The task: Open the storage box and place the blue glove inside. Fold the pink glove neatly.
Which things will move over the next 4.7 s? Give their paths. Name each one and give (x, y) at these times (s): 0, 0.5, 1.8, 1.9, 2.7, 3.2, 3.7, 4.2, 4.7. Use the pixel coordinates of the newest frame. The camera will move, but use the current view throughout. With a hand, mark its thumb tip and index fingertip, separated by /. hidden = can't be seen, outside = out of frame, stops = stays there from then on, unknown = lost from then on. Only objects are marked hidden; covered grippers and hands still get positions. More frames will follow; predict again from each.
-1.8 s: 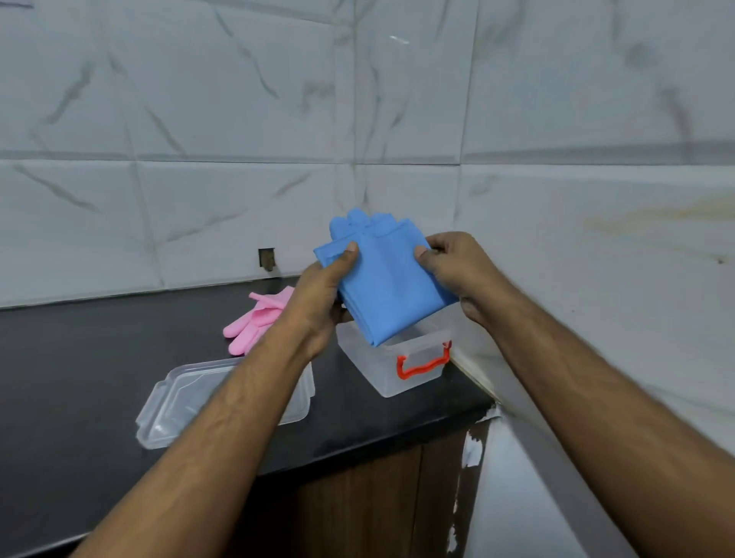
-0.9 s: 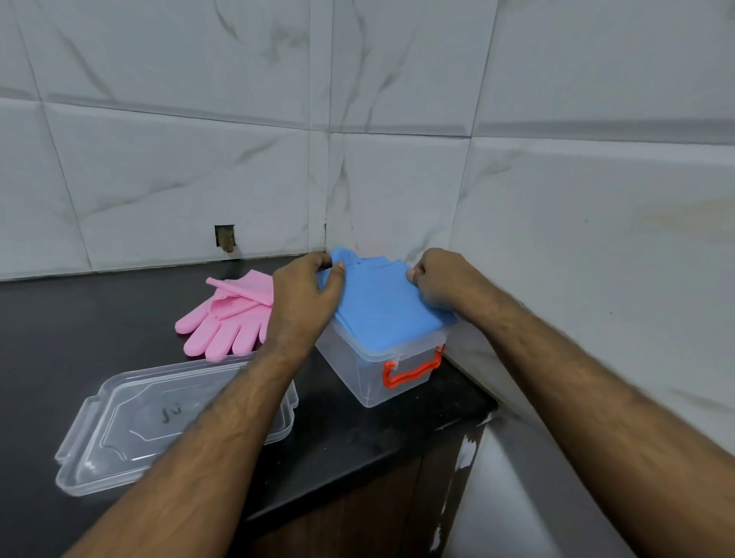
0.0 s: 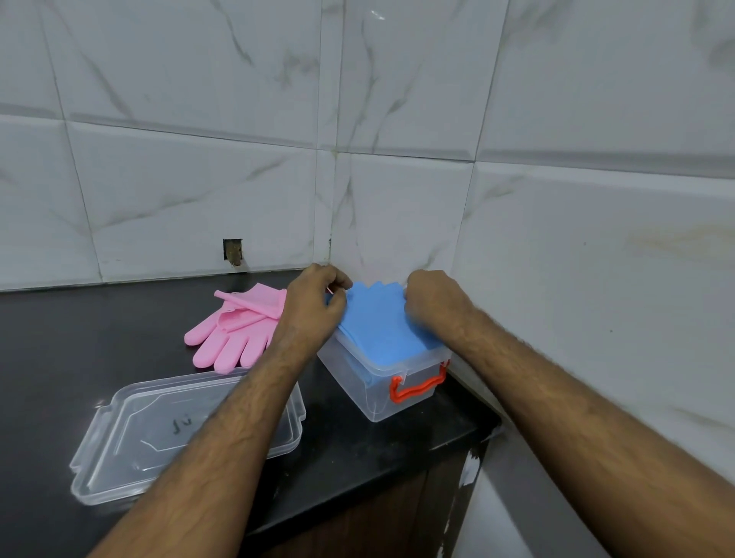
folded blue rubber gloves: (381, 326) (374, 330) (393, 342) (392, 342) (390, 350) (375, 351) stops
clear plastic box lid: (178, 429) (178, 429) (178, 429) (178, 429) (178, 429) (178, 429) (178, 429) (87, 502) outside
left hand: (335, 292)/(347, 289) (362, 274)/(352, 315) (357, 312)/(350, 335) (357, 312)/(353, 336) (357, 307)/(355, 338) (327, 269)/(337, 294) (237, 337)/(226, 347) (130, 401)/(82, 451) (92, 398)/(90, 426)
right hand: (422, 293)/(418, 300) (415, 297)/(407, 294) (427, 345)/(382, 312) (435, 338)/(385, 305) (403, 328)/(395, 310) (416, 338)/(376, 291) (299, 334)/(277, 301) (192, 417)/(218, 402) (109, 419)/(98, 400)

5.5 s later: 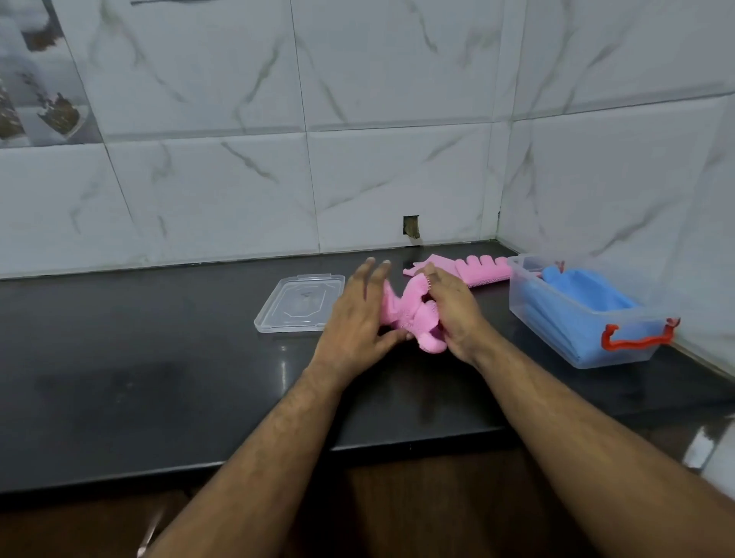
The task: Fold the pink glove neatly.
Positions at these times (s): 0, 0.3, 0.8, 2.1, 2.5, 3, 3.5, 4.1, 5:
pink silicone glove: (411, 313) (415, 300) (392, 302) (400, 345) (411, 350) (412, 359) stops
pink silicone glove: (469, 270) (469, 270) (469, 270) (469, 270) (469, 270) (455, 262) (427, 218) (396, 286) (409, 311)
left hand: (411, 331)/(388, 269) (378, 297)/(370, 294) (352, 275)/(352, 279) (364, 322)/(373, 308) (382, 296)/(364, 319) (376, 278)/(369, 290) (385, 255)/(384, 257) (385, 232)/(394, 249) (356, 241)/(366, 276)
right hand: (423, 267)/(411, 283) (471, 237)/(413, 256) (414, 256)/(394, 273) (415, 294)/(419, 325) (448, 301)/(454, 296) (451, 271)/(466, 278) (459, 215)/(471, 202) (392, 240)/(380, 261) (407, 287)/(398, 293)

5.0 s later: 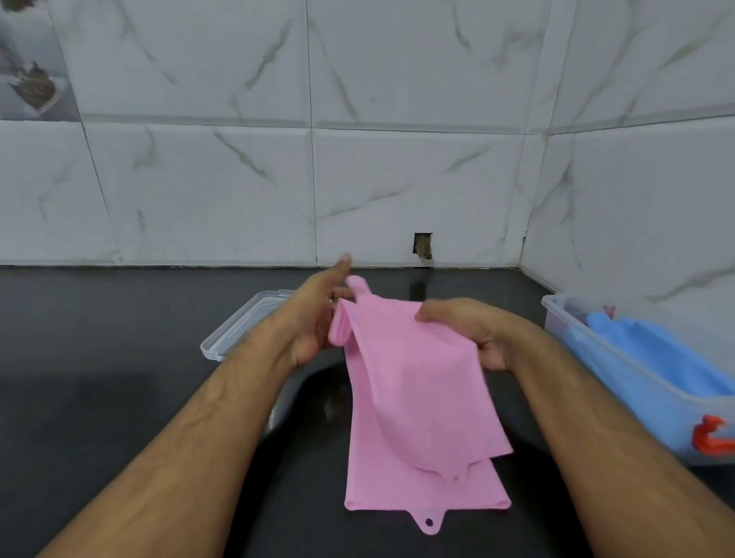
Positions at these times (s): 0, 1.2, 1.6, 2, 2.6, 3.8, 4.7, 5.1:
pink silicone glove: (396, 483) (396, 483) (396, 483) (415, 414) (437, 450) (480, 549) hidden hidden
pink silicone glove: (419, 380) (420, 403) (417, 404) (417, 406) (441, 446) (434, 438) (448, 469) (447, 471)
left hand: (355, 259)/(365, 303) (378, 328)/(351, 324) (362, 296)/(357, 301) (361, 316)/(357, 301) (374, 314)/(354, 334) (366, 316)/(337, 319) (433, 484)/(375, 397) (409, 484)/(400, 430)
right hand: (414, 322)/(403, 327) (438, 317)/(434, 317) (445, 328)/(436, 317) (436, 318)/(446, 335) (425, 319)/(424, 326) (457, 342)/(451, 350) (486, 446)/(487, 430) (486, 455)/(486, 440)

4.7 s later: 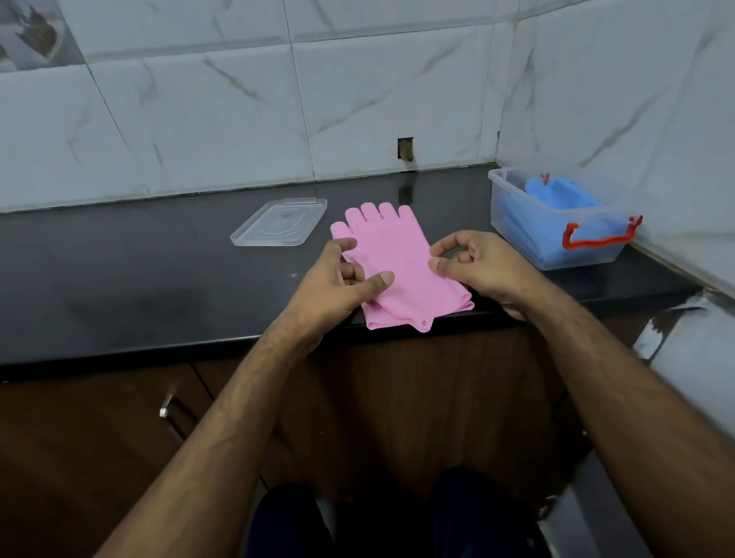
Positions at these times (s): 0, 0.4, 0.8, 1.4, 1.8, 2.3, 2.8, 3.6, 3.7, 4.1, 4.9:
pink silicone glove: (399, 270) (398, 270) (399, 268) (400, 267) (399, 267) (401, 271) (408, 288) (407, 260) (404, 251) (405, 255) (403, 245)
pink silicone glove: (397, 265) (397, 266) (399, 264) (399, 264) (398, 264) (400, 268) (392, 251) (405, 237) (402, 236) (405, 248) (403, 242)
left hand: (390, 276)/(357, 244) (379, 285)/(373, 259) (386, 262)/(386, 285) (369, 292)/(385, 282) (368, 297)/(395, 300) (401, 347)/(407, 309) (392, 276)/(396, 298) (394, 242)/(388, 247) (392, 239)/(385, 249) (377, 233)/(352, 254) (370, 235)/(362, 242)
right hand: (429, 262)/(433, 256) (431, 270)/(431, 262) (441, 278)/(430, 262) (463, 295)/(457, 292) (463, 311)/(461, 297) (463, 284)/(463, 296) (441, 317)/(430, 267) (435, 241)/(449, 267) (437, 237)/(455, 266) (447, 236)/(458, 260) (435, 215)/(463, 252)

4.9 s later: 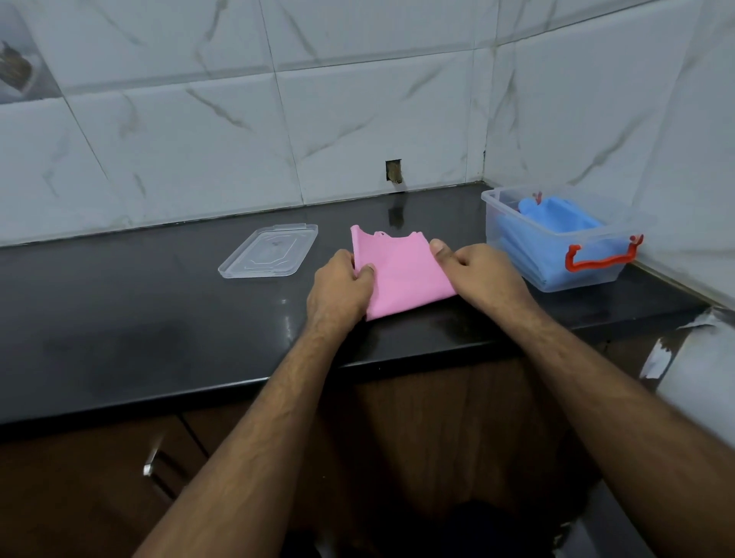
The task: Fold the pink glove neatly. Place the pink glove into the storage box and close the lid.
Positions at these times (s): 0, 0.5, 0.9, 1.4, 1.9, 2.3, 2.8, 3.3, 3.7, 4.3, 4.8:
pink silicone glove: (402, 273) (393, 276) (384, 274) (386, 272) (401, 306) (440, 310) (557, 230) (587, 168) (584, 157) (573, 201) (565, 206)
pink silicone glove: (402, 269) (393, 273) (384, 270) (386, 268) (401, 302) (440, 306) (555, 225) (585, 163) (582, 155) (570, 200) (563, 204)
left hand: (367, 263)/(359, 270) (364, 272)/(351, 279) (351, 268)/(349, 286) (348, 261)/(345, 294) (362, 284)/(398, 310) (431, 300)/(430, 302) (534, 210)/(506, 201) (551, 141)/(550, 149) (509, 160)/(507, 167) (530, 178)/(506, 166) (532, 189)/(522, 179)
right hand: (433, 241)/(464, 277) (417, 266)/(430, 257) (397, 312)/(387, 286) (398, 293)/(395, 294) (422, 318)/(413, 318) (489, 315)/(467, 301) (602, 163)/(567, 203) (627, 73)/(601, 100) (607, 69)/(602, 95) (580, 161)/(572, 176) (584, 154)/(578, 169)

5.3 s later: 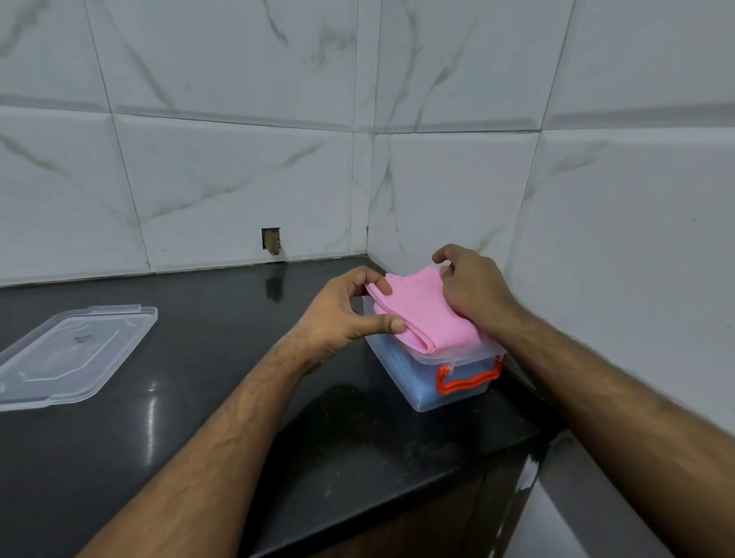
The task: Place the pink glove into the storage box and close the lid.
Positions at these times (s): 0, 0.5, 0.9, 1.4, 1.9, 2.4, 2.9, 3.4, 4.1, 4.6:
pink silicone glove: (426, 311) (424, 314) (425, 315) (425, 316) (436, 324) (444, 312) (434, 315) (444, 321) (437, 327) (432, 324)
pink silicone glove: (424, 311) (421, 314) (423, 315) (422, 316) (436, 324) (441, 310) (433, 314) (443, 320) (436, 326) (431, 322)
left hand: (405, 326)/(389, 298) (408, 318)/(387, 296) (408, 311)/(388, 287) (382, 296)/(392, 286) (415, 347)/(427, 317) (415, 333)/(417, 332) (398, 315)/(407, 310) (430, 337)/(418, 339) (422, 309)/(399, 331) (407, 296)/(389, 319)
right hand: (454, 266)/(440, 256) (450, 281)/(440, 283) (454, 278)/(441, 280) (442, 275)/(443, 281) (441, 279)/(443, 282) (483, 287)/(466, 284) (482, 313)/(452, 292) (469, 330)/(428, 285) (474, 334)/(430, 288) (477, 333)/(431, 288)

